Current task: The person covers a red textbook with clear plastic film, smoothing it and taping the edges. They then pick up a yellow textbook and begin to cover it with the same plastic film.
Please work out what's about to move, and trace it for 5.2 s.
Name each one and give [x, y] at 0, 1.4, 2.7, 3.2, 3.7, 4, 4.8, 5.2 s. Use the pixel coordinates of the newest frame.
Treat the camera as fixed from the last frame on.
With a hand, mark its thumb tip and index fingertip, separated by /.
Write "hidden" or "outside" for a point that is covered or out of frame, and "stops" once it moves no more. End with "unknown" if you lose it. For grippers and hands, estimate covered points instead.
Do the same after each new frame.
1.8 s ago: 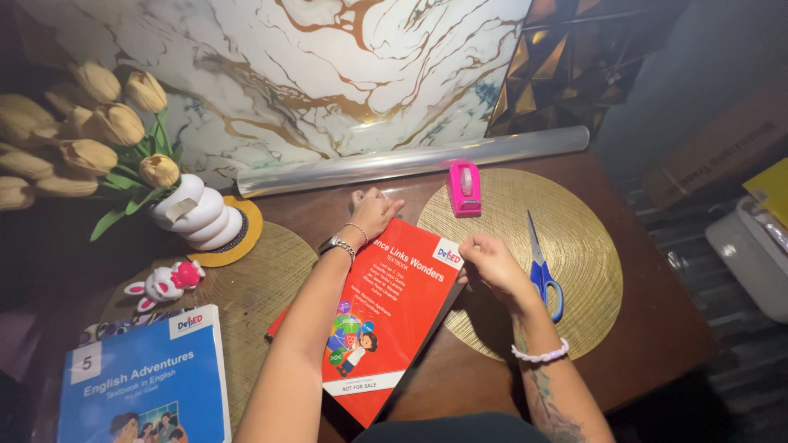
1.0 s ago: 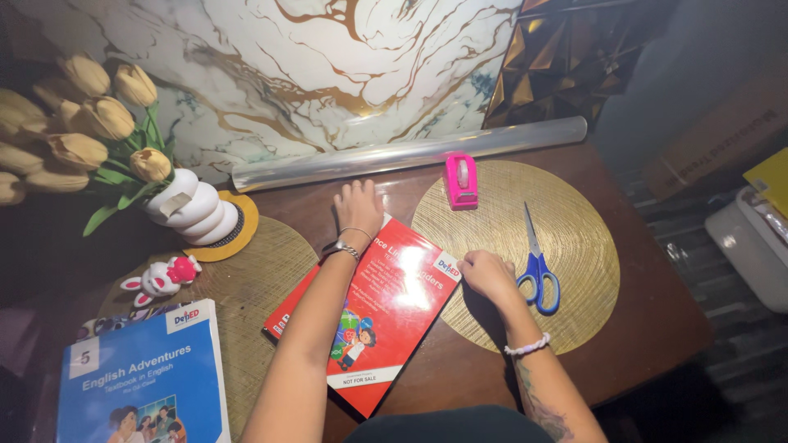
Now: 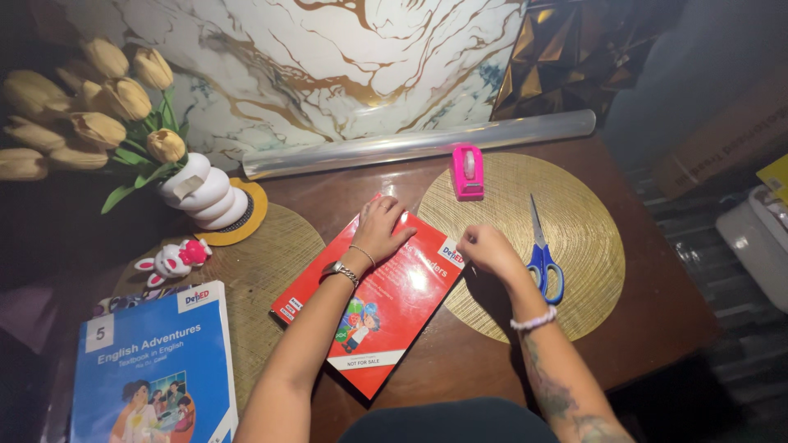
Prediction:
left hand: [414, 231]/[404, 202] [391, 200]/[390, 195] [448, 237]/[417, 207] [398, 203]/[373, 179] [438, 248]/[393, 204] [434, 252]/[389, 207] [443, 243]/[446, 233] [498, 390]/[514, 384]
right hand: [459, 244]/[462, 249] [405, 213]/[409, 216] [466, 255]/[463, 250] [464, 251]/[463, 251] [430, 230]/[430, 228] [402, 203]/[407, 205] [387, 199]/[393, 202] [387, 201]/[394, 201]

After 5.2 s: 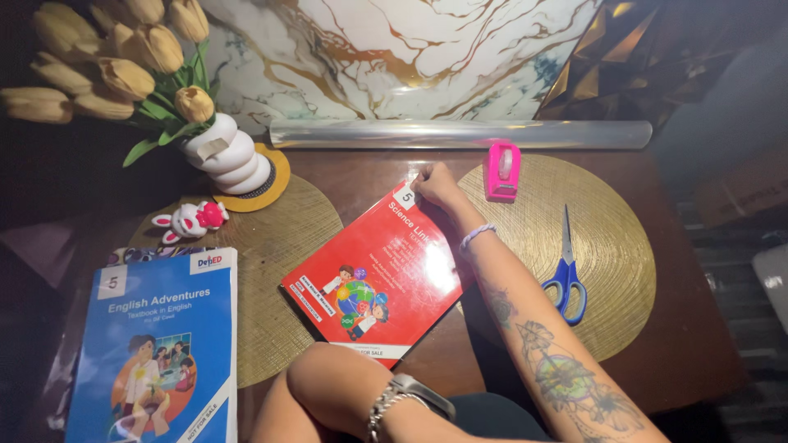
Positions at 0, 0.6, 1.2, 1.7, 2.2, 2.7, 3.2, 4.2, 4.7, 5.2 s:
left hand: [525, 412]/[542, 408] [514, 395]/[533, 393] [461, 216]/[456, 203] [465, 249]/[431, 199] [474, 252]/[431, 200] [478, 262]/[430, 200] [477, 258]/[427, 199] [472, 257]/[420, 198] [484, 253]/[442, 199] [476, 249]/[467, 237]
right hand: [413, 185]/[421, 187] [414, 186]/[423, 187] [434, 207]/[438, 207] [480, 243]/[484, 245] [494, 258]/[497, 264] [480, 243]/[480, 245] [453, 219]/[450, 219] [425, 195]/[426, 196] [483, 244]/[484, 248] [491, 236]/[489, 243]

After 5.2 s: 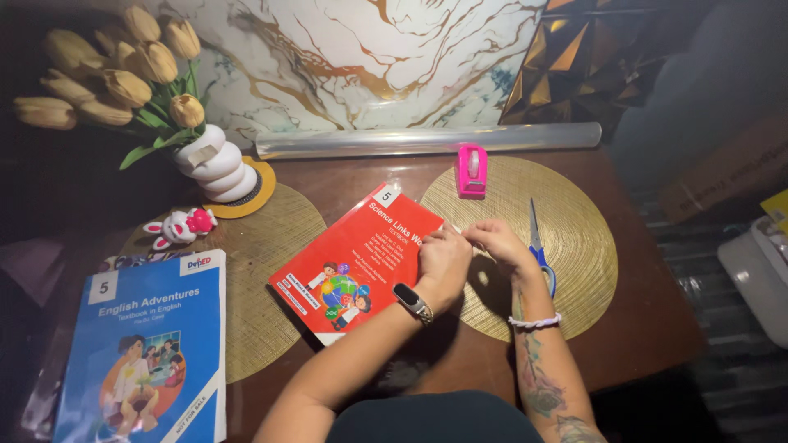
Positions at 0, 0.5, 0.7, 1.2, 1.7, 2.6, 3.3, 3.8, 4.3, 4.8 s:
left hand: [451, 244]/[442, 234] [358, 141]/[361, 156] [344, 137]/[338, 148] [341, 140]/[347, 147] [404, 177]/[405, 180] [453, 244]/[456, 169] [453, 240]/[449, 170] [451, 240]/[452, 168] [453, 233]/[451, 228] [449, 232]/[455, 227]
right hand: [465, 233]/[464, 241] [384, 152]/[376, 139] [363, 149]/[357, 153] [494, 174]/[499, 171] [473, 168]/[476, 174] [472, 179]/[471, 181] [470, 197]/[473, 205] [474, 215]/[477, 218] [473, 244]/[480, 223] [475, 240]/[485, 223]

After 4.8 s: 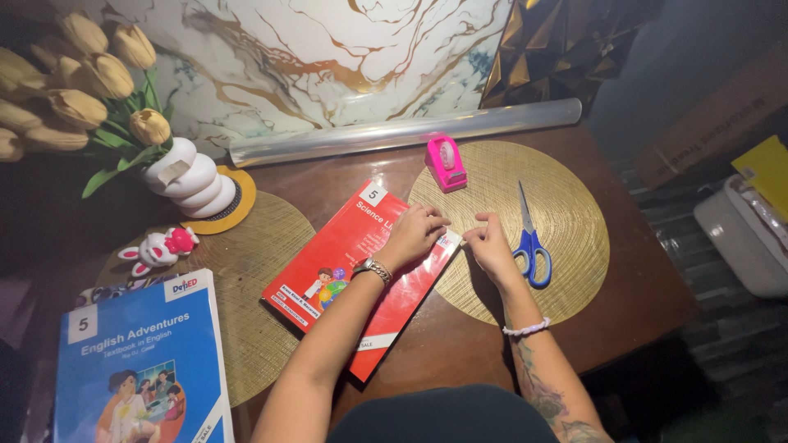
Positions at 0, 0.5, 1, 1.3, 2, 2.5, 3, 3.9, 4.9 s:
left hand: [442, 231]/[447, 225] [447, 226]/[443, 230] [450, 225]/[439, 233] [451, 226]/[438, 234] [453, 226]/[444, 235] [444, 246]/[440, 247] [445, 249]/[448, 249] [447, 245]/[450, 242] [450, 240]/[456, 237]
right hand: [469, 235]/[476, 217] [466, 233]/[473, 218] [464, 251]/[464, 259] [460, 244]/[460, 253] [460, 250]/[461, 256] [461, 254]/[464, 259] [460, 253]/[464, 259] [455, 248]/[462, 253] [454, 244]/[454, 248]

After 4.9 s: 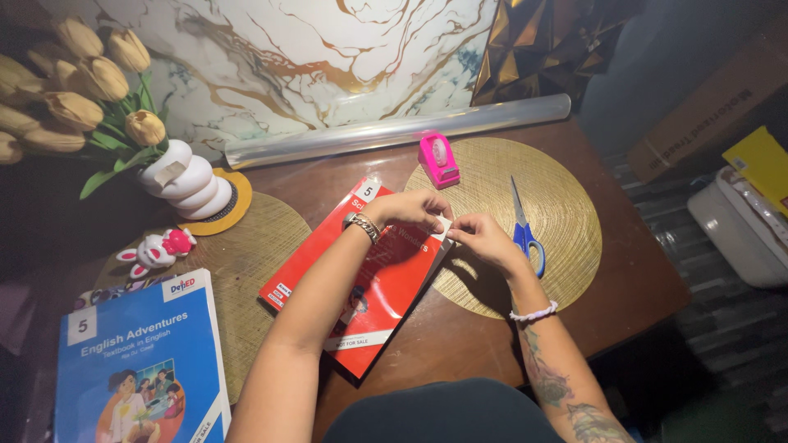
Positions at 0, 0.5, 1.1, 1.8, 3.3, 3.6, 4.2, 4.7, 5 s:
left hand: [443, 230]/[450, 228] [445, 234]/[451, 228] [444, 231]/[432, 220] [382, 174]/[375, 164] [426, 193]/[431, 143] [430, 196]/[423, 144] [439, 230]/[414, 201] [378, 238]/[382, 226] [377, 244]/[384, 233]
right hand: [448, 234]/[448, 239] [442, 235]/[443, 236] [446, 240]/[445, 243] [447, 226]/[451, 223] [452, 174]/[453, 180] [459, 195]/[460, 196] [461, 210]/[453, 193] [405, 221]/[401, 226] [389, 232]/[391, 240]

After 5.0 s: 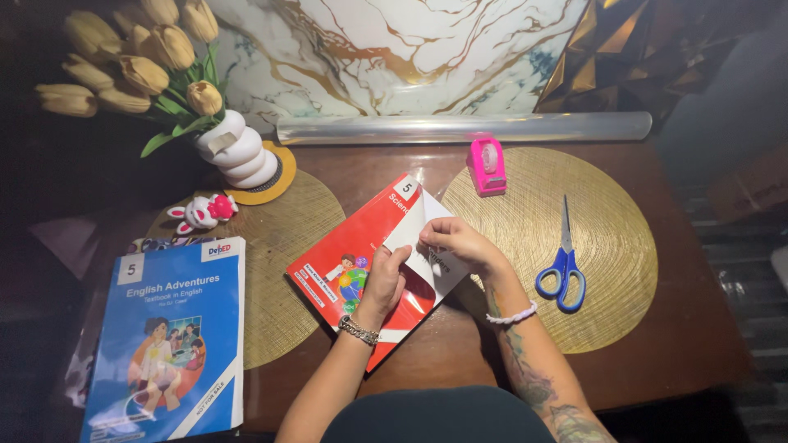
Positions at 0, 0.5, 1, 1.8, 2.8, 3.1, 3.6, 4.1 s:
left hand: [409, 246]/[418, 237] [414, 250]/[419, 235] [413, 245]/[421, 230] [391, 236]/[396, 226] [393, 245]/[396, 232] [390, 244]/[394, 231] stops
right hand: [423, 237]/[424, 244] [418, 242]/[421, 250] [416, 245]/[449, 255] [422, 228]/[427, 237] [505, 182]/[502, 182] [497, 191]/[500, 194] [414, 227]/[417, 234] [403, 225]/[407, 233]

